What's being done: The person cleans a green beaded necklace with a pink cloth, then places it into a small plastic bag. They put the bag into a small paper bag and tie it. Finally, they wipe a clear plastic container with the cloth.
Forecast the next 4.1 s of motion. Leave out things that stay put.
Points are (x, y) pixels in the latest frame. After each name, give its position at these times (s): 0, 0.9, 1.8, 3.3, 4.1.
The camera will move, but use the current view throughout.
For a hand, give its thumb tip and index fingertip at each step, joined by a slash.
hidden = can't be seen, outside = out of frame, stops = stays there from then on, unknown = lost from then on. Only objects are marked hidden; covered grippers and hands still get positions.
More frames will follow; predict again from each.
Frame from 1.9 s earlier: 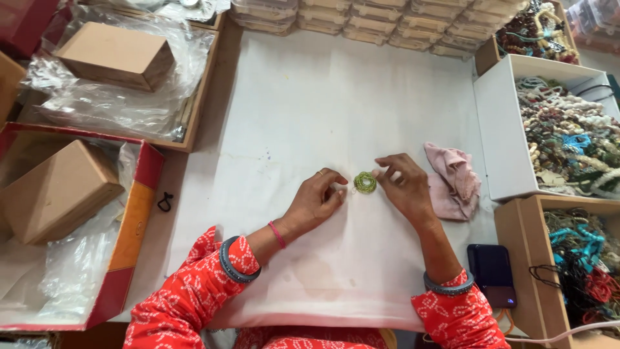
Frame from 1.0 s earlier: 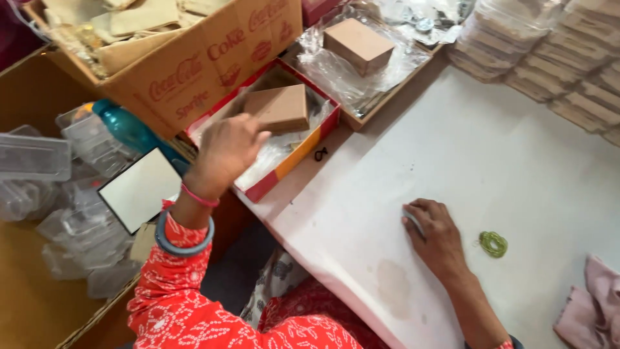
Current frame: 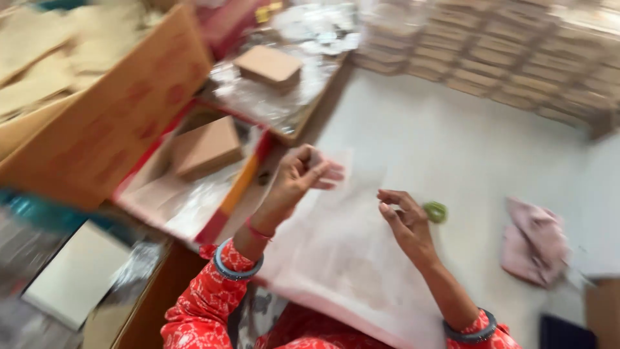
small clear plastic zip bag: (331, 169) (407, 198) (409, 206) (409, 204) (407, 194)
left hand: (324, 161)/(323, 164) (399, 189)/(397, 187) (416, 226)/(416, 182) (417, 220)/(421, 182) (415, 203)/(408, 185)
right hand: (382, 206)/(379, 195) (415, 206)/(414, 209) (429, 201)/(419, 205) (413, 208)/(418, 215) (424, 200)/(423, 200)

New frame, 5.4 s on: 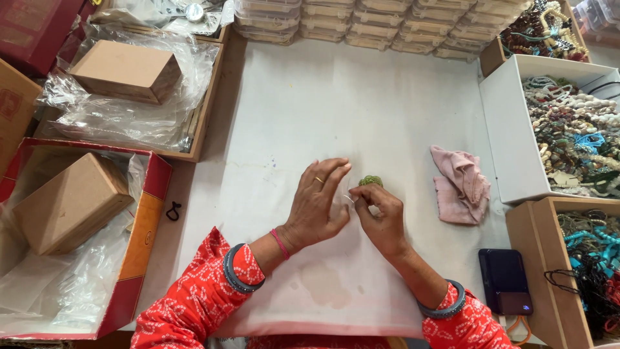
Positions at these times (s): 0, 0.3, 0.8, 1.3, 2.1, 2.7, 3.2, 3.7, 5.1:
green beaded necklace: (370, 182) (370, 182) (370, 182) (370, 182) (370, 182) (370, 182) (371, 191) (377, 200) (382, 201)
left hand: (345, 203)/(345, 168) (357, 210)/(349, 166) (355, 206)/(346, 168) (351, 201)/(344, 161) (350, 202)/(344, 165) (357, 204)/(342, 164) (358, 207)/(344, 164) (359, 208)/(345, 164) (359, 212)/(349, 167)
right hand: (356, 197)/(352, 191) (357, 198)/(352, 192) (351, 196)/(350, 190) (347, 201)/(350, 201) (350, 201)/(353, 202) (393, 170)/(393, 161) (378, 189)/(380, 180) (380, 199)/(387, 192) (388, 197)/(384, 190)

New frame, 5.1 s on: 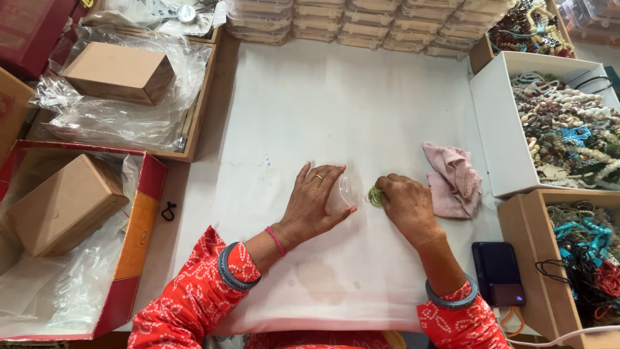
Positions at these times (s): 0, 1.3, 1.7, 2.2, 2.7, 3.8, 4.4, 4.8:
green beaded necklace: (376, 197) (358, 195) (349, 193) (338, 197) (345, 205) (360, 185) (357, 183) (356, 169)
small clear plastic zip bag: (342, 191) (342, 196) (342, 198) (345, 193) (345, 200) (361, 185) (357, 185) (355, 169)
left hand: (354, 210)/(342, 166) (355, 217)/(346, 173) (356, 217)/(347, 174) (353, 211)/(345, 171) (345, 191)/(347, 189) (340, 196)/(344, 178) (345, 211)/(347, 184) (338, 207)/(337, 185)
right hand: (381, 195)/(378, 188) (361, 194)/(361, 181) (355, 198)/(354, 184) (345, 203)/(352, 178) (353, 193)/(351, 185) (377, 179)/(377, 167) (368, 184)/(366, 166) (362, 175)/(365, 166)

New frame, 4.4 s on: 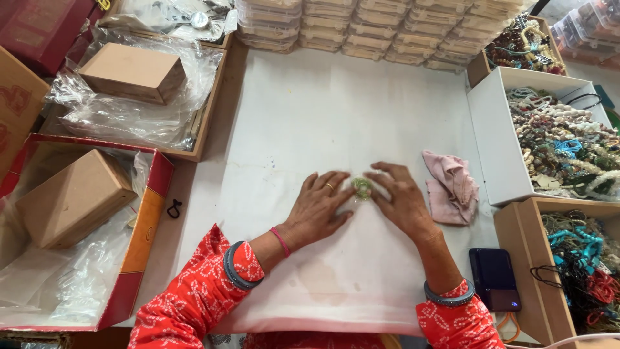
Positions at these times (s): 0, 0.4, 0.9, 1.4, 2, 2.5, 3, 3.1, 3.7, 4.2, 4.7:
green beaded necklace: (361, 187) (360, 174) (363, 169) (368, 174) stops
small clear plastic zip bag: (361, 189) (360, 174) (363, 170) (377, 179) stops
left hand: (349, 213)/(352, 188) (342, 210)/(341, 189) (274, 215)/(266, 189) outside outside unknown
right hand: (372, 188)/(371, 171) (366, 180)/(369, 171) (352, 167)/(358, 151) (320, 184)/(319, 172) (341, 173)/(341, 167) (420, 144)/(415, 146) (407, 145)/(407, 145) (407, 145)/(405, 144) (394, 147)/(393, 145) stops

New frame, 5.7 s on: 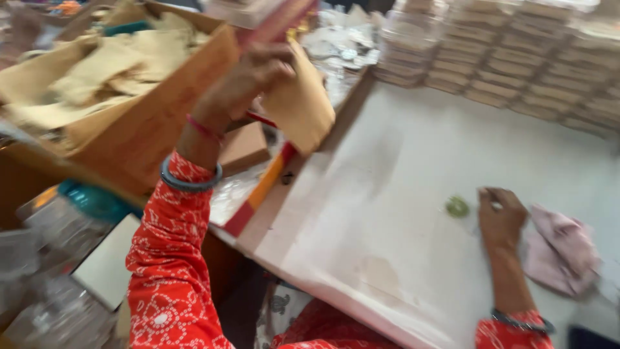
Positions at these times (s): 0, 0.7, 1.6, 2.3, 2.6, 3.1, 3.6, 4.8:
green beaded necklace: (457, 207) (457, 207) (445, 187) hidden hidden hidden hidden hidden
small clear plastic zip bag: (463, 211) (463, 211) (449, 190) (430, 201) (436, 195) hidden hidden hidden
beige drawstring pouch: (298, 102) (376, 183) (391, 181) (391, 170) (395, 176) (399, 184) (396, 194) (439, 192)
left hand: (288, 77)/(292, 80) (432, 194)/(408, 184) (421, 186)/(414, 188) (423, 188)/(418, 187) (429, 193)/(423, 191) (436, 194)/(430, 193) (439, 200)/(431, 201) (422, 187)/(417, 161)
right hand: (484, 189)/(486, 189) (484, 185)/(485, 187) (449, 193)/(458, 189) (424, 205)/(424, 189) (432, 198)/(434, 193) (429, 199)/(426, 197) (425, 208)/(428, 206) (469, 182)/(456, 178)

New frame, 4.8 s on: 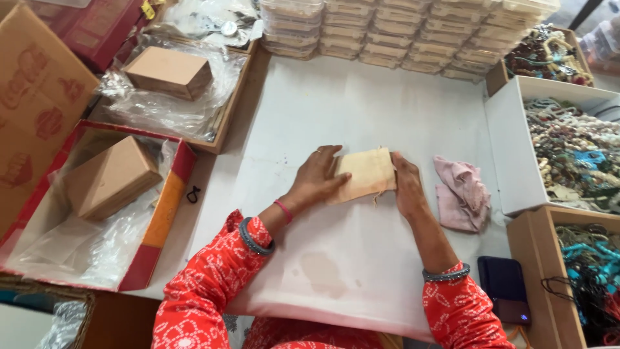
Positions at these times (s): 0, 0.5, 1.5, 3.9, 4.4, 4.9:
beige drawstring pouch: (364, 174) (370, 172) (376, 182) hidden (369, 175) (363, 173)
left hand: (348, 174)/(338, 146) (359, 187)/(359, 152) (369, 171)/(364, 181) outside outside outside
right hand: (390, 160)/(377, 158) (385, 165)/(385, 143) (385, 171)/(390, 167) unknown

